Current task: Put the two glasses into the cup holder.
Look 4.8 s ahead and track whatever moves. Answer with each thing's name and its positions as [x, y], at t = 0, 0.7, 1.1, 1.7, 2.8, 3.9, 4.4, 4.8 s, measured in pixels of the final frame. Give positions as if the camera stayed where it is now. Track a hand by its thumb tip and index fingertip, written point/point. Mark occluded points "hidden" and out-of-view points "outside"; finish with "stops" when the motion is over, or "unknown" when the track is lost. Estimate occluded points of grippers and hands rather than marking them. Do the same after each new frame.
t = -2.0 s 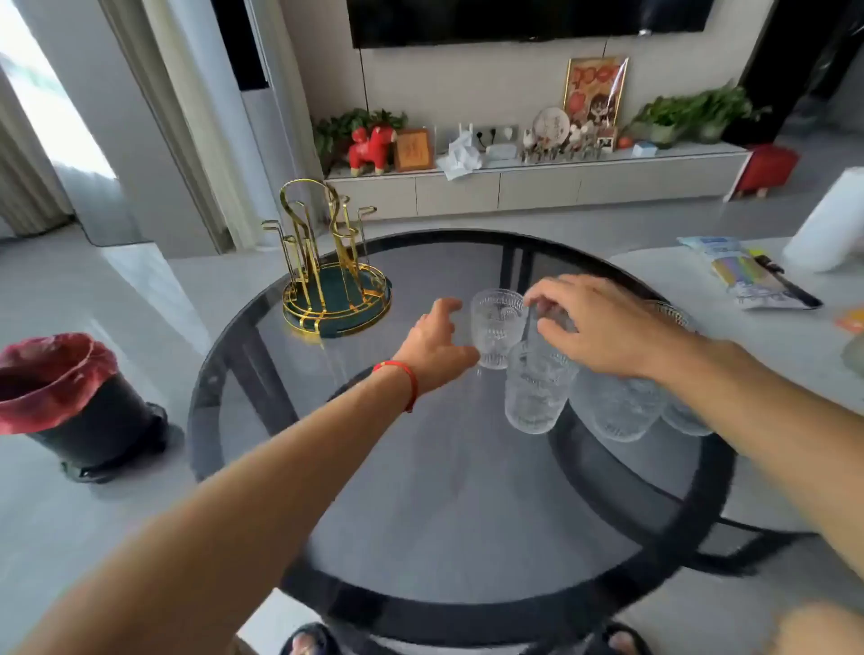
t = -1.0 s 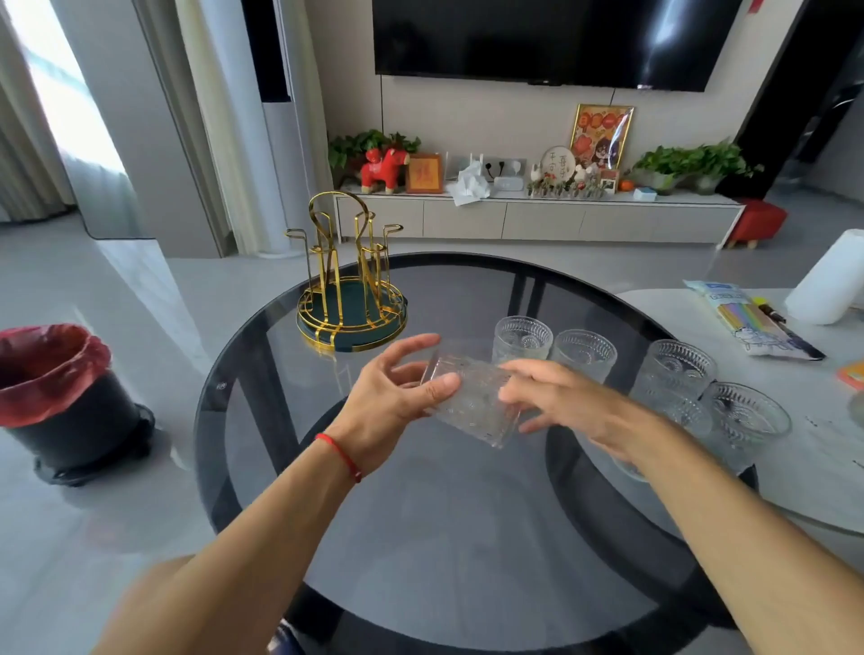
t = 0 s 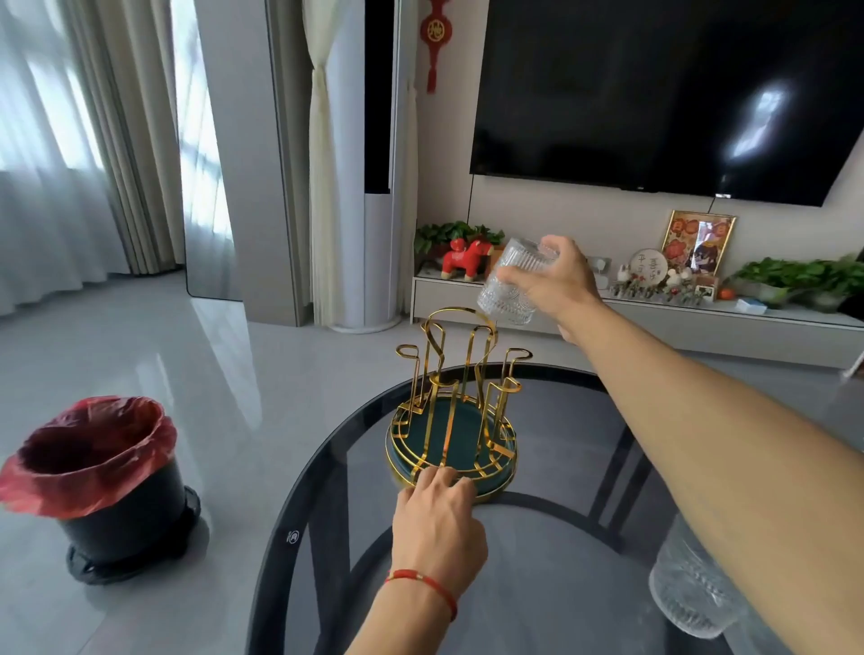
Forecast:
clear ribbed glass: [514, 282] [474, 341] [479, 355] stops
clear ribbed glass: [697, 583] [697, 583] [697, 583] [697, 583] [562, 556] [444, 261] [436, 313] [439, 339]
left hand: [462, 504]/[475, 487] [448, 533]/[464, 477] [452, 534]/[464, 478] [466, 546]/[485, 494] [582, 526]/[505, 472] [470, 502]/[468, 476] [467, 503]/[468, 466] [462, 502]/[468, 466]
right hand: [499, 271]/[542, 238] [458, 341]/[477, 299] [473, 368]/[476, 319] [593, 384]/[572, 369] [582, 613]/[572, 511] [430, 253]/[458, 225] [421, 310]/[437, 276] [422, 319]/[433, 311]

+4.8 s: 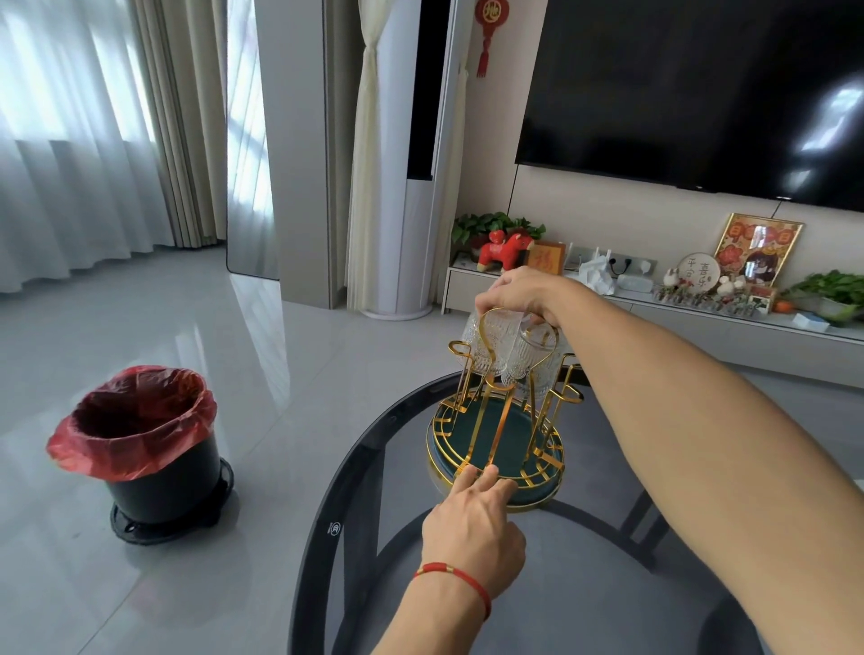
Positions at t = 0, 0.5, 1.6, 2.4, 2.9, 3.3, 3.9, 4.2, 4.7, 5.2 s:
clear ribbed glass: hidden hidden outside [667, 585] [654, 353] [598, 349] [569, 390] [577, 396] stops
left hand: [510, 511]/[516, 474] [508, 513]/[517, 473] outside/[620, 581] [678, 590]/[614, 506] [525, 546]/[530, 488] [525, 541]/[531, 485] [519, 544]/[534, 486] [526, 539]/[536, 488] outside/[738, 600] outside
right hand: [475, 315]/[485, 307] [481, 308]/[483, 318] outside/[823, 596] [634, 625]/[633, 490] [624, 352]/[680, 300] [569, 343]/[615, 294] [562, 381]/[583, 335] [593, 411]/[612, 339] outside outside

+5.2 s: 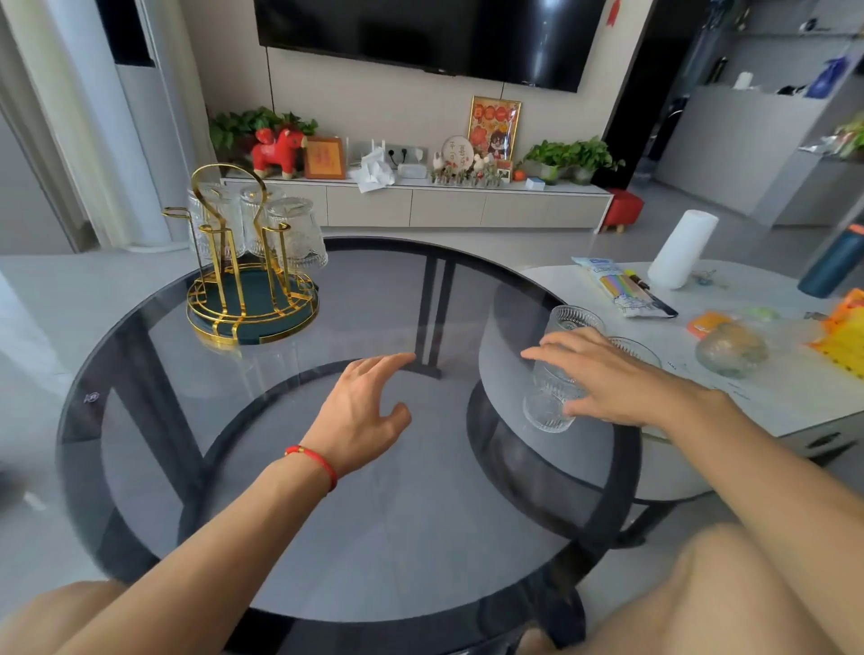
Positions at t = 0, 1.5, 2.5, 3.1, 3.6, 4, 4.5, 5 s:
clear ribbed glass: [553, 396] [192, 160] [179, 238] stops
clear ribbed glass: [572, 331] [572, 331] [572, 331] [572, 331] [572, 331] [564, 342] [446, 353] [305, 322]
left hand: [403, 402]/[409, 351] [240, 333]/[242, 304] [254, 362]/[255, 336] [261, 338]/[265, 310] [361, 387]/[364, 292] [398, 405]/[399, 319] [408, 375]/[384, 333] [320, 299]/[292, 278]
right hand: [565, 407]/[524, 347] [195, 151]/[244, 118] [162, 230]/[207, 217] [204, 225]/[209, 201] [478, 326]/[464, 312] [542, 336]/[573, 308] [443, 334]/[455, 309] [289, 353]/[300, 282]

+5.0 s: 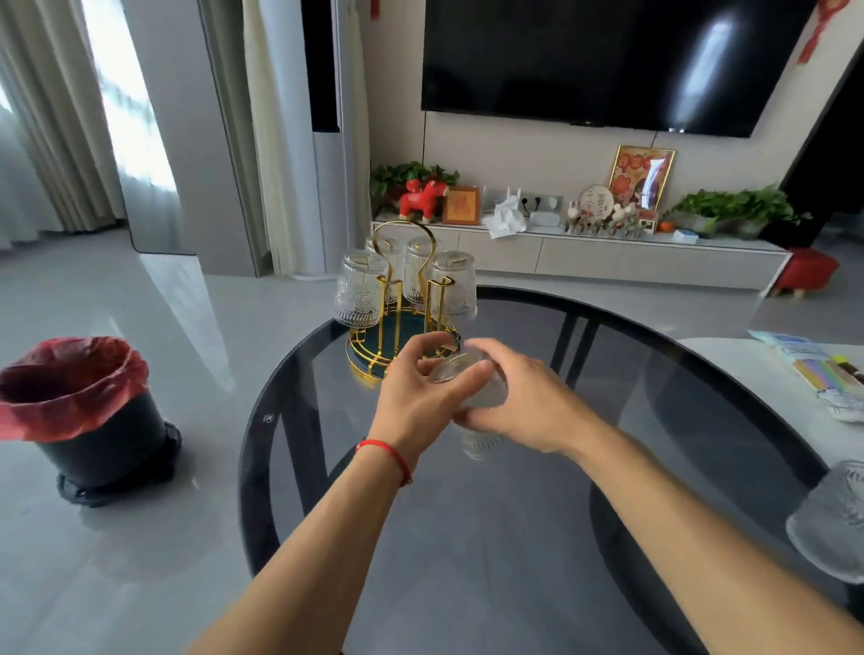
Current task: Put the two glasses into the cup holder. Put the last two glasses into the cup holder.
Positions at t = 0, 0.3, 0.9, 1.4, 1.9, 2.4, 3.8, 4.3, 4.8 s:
clear ribbed glass: [468, 385] [465, 299] [426, 278] [431, 305] [433, 315] stops
clear ribbed glass: [832, 521] [832, 521] [832, 521] [832, 521] [832, 521] outside [401, 324] [382, 252] [384, 305]
left hand: [490, 365]/[458, 336] [426, 365]/[429, 339] [419, 405]/[427, 365] [419, 406]/[428, 380] [493, 424]/[505, 391] [535, 483]/[556, 442] [338, 280]/[359, 289] [311, 301]/[336, 303] [324, 317]/[340, 319]
right hand: [449, 415]/[463, 340] [443, 293]/[483, 248] [406, 278]/[442, 236] [413, 309]/[461, 255] [577, 439]/[567, 399] [785, 493]/[841, 446] [379, 335]/[407, 274] [360, 263]/[404, 209] [361, 311]/[403, 262]

